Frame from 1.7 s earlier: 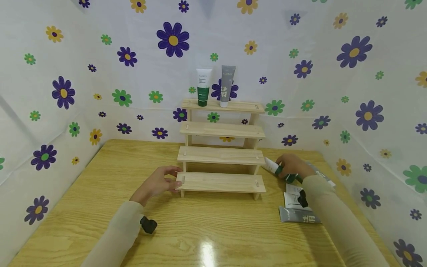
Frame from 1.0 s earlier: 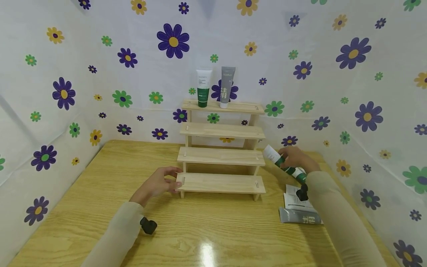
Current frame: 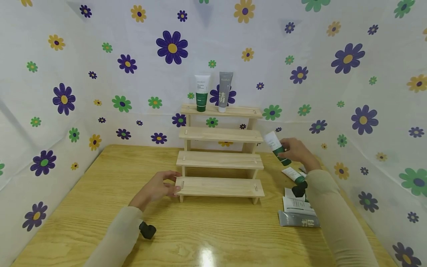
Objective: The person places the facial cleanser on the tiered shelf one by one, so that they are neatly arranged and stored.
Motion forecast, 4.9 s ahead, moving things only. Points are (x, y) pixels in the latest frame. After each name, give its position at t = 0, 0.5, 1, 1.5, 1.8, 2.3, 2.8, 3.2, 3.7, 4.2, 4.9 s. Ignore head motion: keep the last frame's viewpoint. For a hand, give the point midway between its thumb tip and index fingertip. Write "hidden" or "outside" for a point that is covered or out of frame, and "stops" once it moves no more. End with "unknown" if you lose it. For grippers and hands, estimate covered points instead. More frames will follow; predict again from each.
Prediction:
white and green cleanser tube: (278, 148) (276, 142) (277, 134) (276, 125) (273, 123) (269, 118) (265, 113) (263, 110) (260, 107) (260, 103) (255, 96)
right hand: (277, 151) (277, 143) (278, 135) (276, 126) (272, 125) (269, 120) (265, 114) (264, 112) (261, 109) (260, 106) (257, 99)

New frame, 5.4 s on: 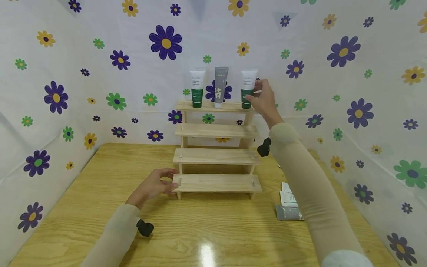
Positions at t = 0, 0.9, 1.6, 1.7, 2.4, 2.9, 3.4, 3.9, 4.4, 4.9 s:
right hand: (251, 91) (247, 93) (246, 92) (247, 92) (246, 93) (255, 96) (269, 120) (285, 145) (296, 167) (298, 175)

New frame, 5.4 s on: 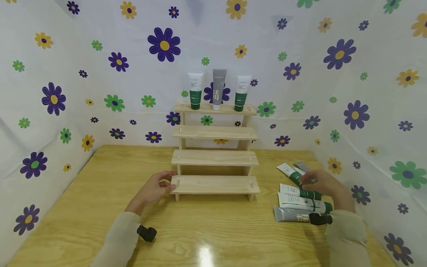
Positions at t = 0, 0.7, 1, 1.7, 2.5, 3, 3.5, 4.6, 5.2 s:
white and green cleanser tube: (300, 192) (300, 192) (294, 191) (294, 191) (296, 191) (296, 185) (293, 177) (274, 150) (265, 139)
right hand: (300, 183) (304, 189) (300, 188) (299, 189) (299, 190) (299, 185) (292, 176) (275, 148) (267, 138)

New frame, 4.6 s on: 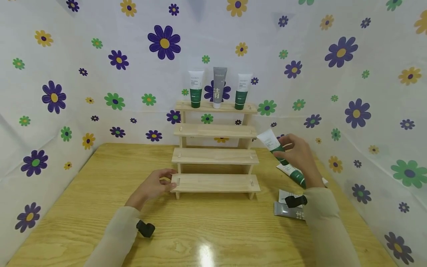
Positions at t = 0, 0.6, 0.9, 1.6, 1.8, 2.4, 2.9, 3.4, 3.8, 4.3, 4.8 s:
white and green cleanser tube: (274, 148) (266, 137) (261, 133) (252, 127) (250, 125) (244, 122) (239, 122) (235, 119) (231, 117) (226, 115) (220, 115)
right hand: (276, 147) (267, 137) (263, 133) (255, 127) (252, 125) (247, 122) (242, 122) (238, 120) (234, 118) (230, 115) (223, 115)

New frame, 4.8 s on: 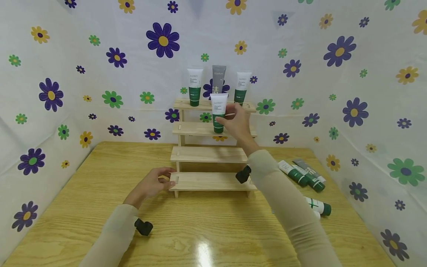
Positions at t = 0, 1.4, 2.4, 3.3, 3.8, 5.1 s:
white and green cleanser tube: (219, 113) (207, 115) stops
right hand: (222, 113) (210, 115) (209, 114) (214, 117) (237, 117) (281, 152)

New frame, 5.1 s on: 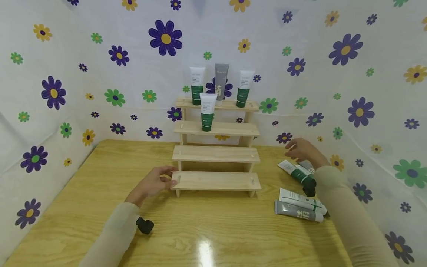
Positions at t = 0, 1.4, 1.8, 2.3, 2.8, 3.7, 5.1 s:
white and green cleanser tube: (295, 172) (294, 172) (292, 172) (289, 170) (281, 159) (278, 146) (264, 124)
right hand: (284, 152) (295, 172) (293, 173) (290, 170) (281, 159) (280, 147) (265, 126)

